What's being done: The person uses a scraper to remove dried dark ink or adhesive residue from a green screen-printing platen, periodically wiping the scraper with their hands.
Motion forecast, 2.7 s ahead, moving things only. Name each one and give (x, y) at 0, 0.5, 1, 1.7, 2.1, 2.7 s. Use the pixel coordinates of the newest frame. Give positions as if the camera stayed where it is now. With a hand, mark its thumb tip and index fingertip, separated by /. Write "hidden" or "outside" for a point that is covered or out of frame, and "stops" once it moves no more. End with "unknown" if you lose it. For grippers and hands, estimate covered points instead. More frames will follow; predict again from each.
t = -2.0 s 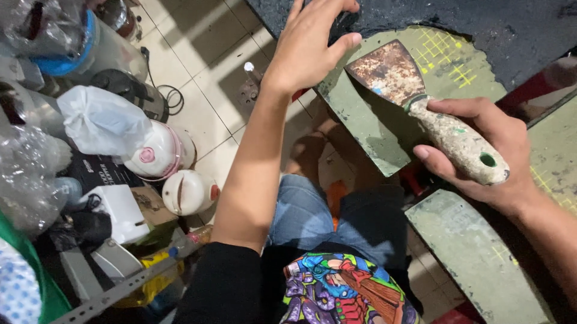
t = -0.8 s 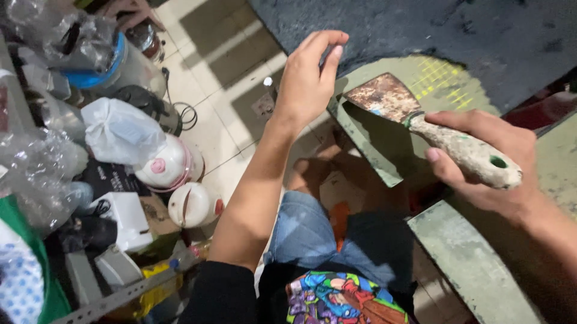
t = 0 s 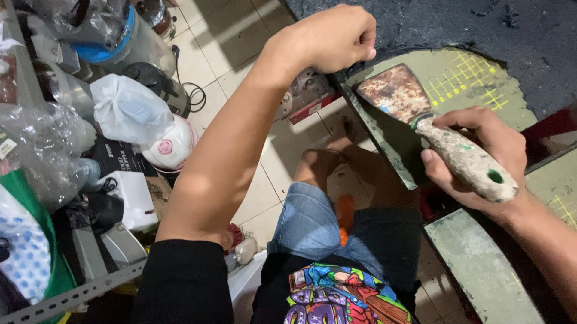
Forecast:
rusty scraper with paint-stained white handle: (429, 129) (425, 131) (433, 121) (426, 130) (425, 121) (448, 114)
left hand: (369, 50)/(344, 50) (376, 72)/(356, 54) (364, 52)/(356, 50) (370, 63)/(351, 61) (367, 55)/(350, 55) (370, 53)/(357, 53)
right hand: (428, 151)/(443, 123) (417, 158)/(434, 127) (427, 142)/(435, 114) (419, 153)/(429, 122) (416, 141)/(427, 118) (444, 125)/(452, 100)

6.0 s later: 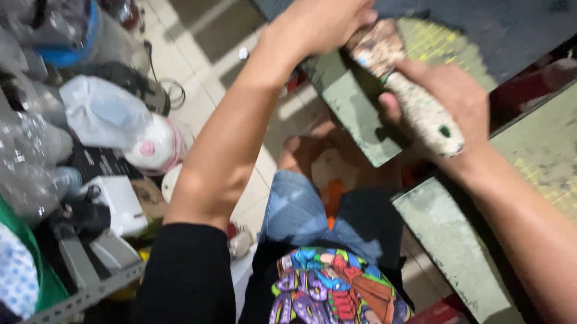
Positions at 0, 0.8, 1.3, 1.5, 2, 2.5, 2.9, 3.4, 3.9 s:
rusty scraper with paint-stained white handle: (398, 85) (397, 76) (398, 87) (395, 84) (401, 84) (406, 86) (413, 78) (398, 85) (415, 78)
left hand: (371, 14)/(357, 15) (369, 21)/(354, 19) (375, 27)/(361, 25) (374, 19)/(359, 23) (372, 20)/(366, 19) (371, 21)/(369, 20) (370, 20)/(366, 22) (369, 19)/(363, 24) (368, 17)/(362, 24)
right hand: (382, 98)/(393, 67) (381, 95)/(392, 70) (384, 98)/(392, 69) (381, 97)/(390, 66) (387, 96)/(389, 69) (394, 97)/(396, 68) (395, 93)/(402, 59) (387, 100)/(389, 68) (398, 95)/(408, 60)

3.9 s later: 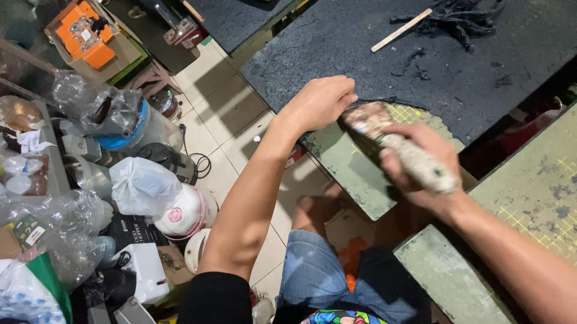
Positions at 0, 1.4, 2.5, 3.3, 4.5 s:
rusty scraper with paint-stained white handle: (393, 142) (376, 148) (389, 146) (385, 145) (373, 155)
left hand: (351, 97)/(348, 102) (363, 95)/(353, 101) stops
right hand: (382, 156)/(385, 129) (372, 162)/(367, 138) (386, 162)/(382, 141) (379, 161)/(377, 138) (368, 170)/(366, 147)

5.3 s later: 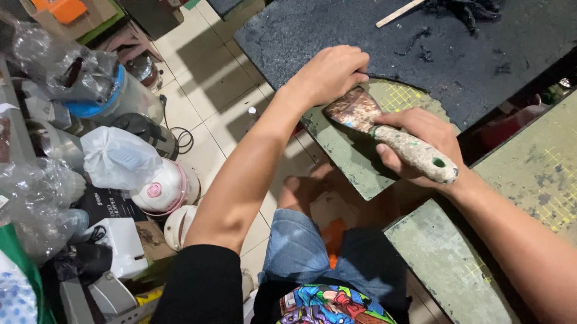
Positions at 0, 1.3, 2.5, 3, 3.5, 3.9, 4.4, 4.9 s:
rusty scraper with paint-stained white handle: (383, 133) (399, 122) (389, 133) (393, 125) (380, 138) (375, 139) (385, 131) (376, 122)
left hand: (365, 79)/(354, 77) (368, 71)/(358, 78) (370, 72)/(359, 77) (371, 71)/(362, 77) (371, 71)/(362, 78) (371, 72)/(362, 79) (353, 118)/(386, 90) (391, 141)/(398, 94)
right hand: (379, 145)/(376, 123) (395, 131)/(394, 112) (382, 149)/(379, 126) (385, 137)/(384, 118) (376, 158)/(371, 129) (372, 157)/(368, 128) (374, 152)/(380, 117) (405, 161)/(403, 125)

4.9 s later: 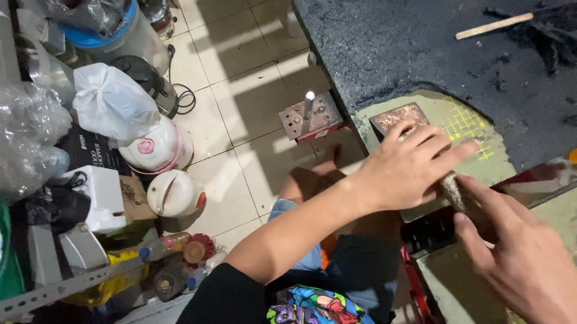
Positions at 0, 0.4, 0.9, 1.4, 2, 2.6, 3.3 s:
rusty scraper with paint-stained white handle: (433, 167) (433, 163) (433, 157) (426, 165) (423, 159) (415, 171) (430, 170)
left hand: (440, 189)/(473, 147) (455, 168)/(467, 156) (452, 154)/(460, 151) (450, 179)/(456, 164) (448, 152)/(454, 153) (442, 174)/(437, 170) (462, 149)/(468, 161)
right hand: (459, 220)/(463, 179) (457, 189)/(465, 164) (449, 179)/(461, 163) (442, 194)/(454, 176) (441, 183)/(452, 164) (426, 198)/(442, 183) (459, 196)/(467, 179)

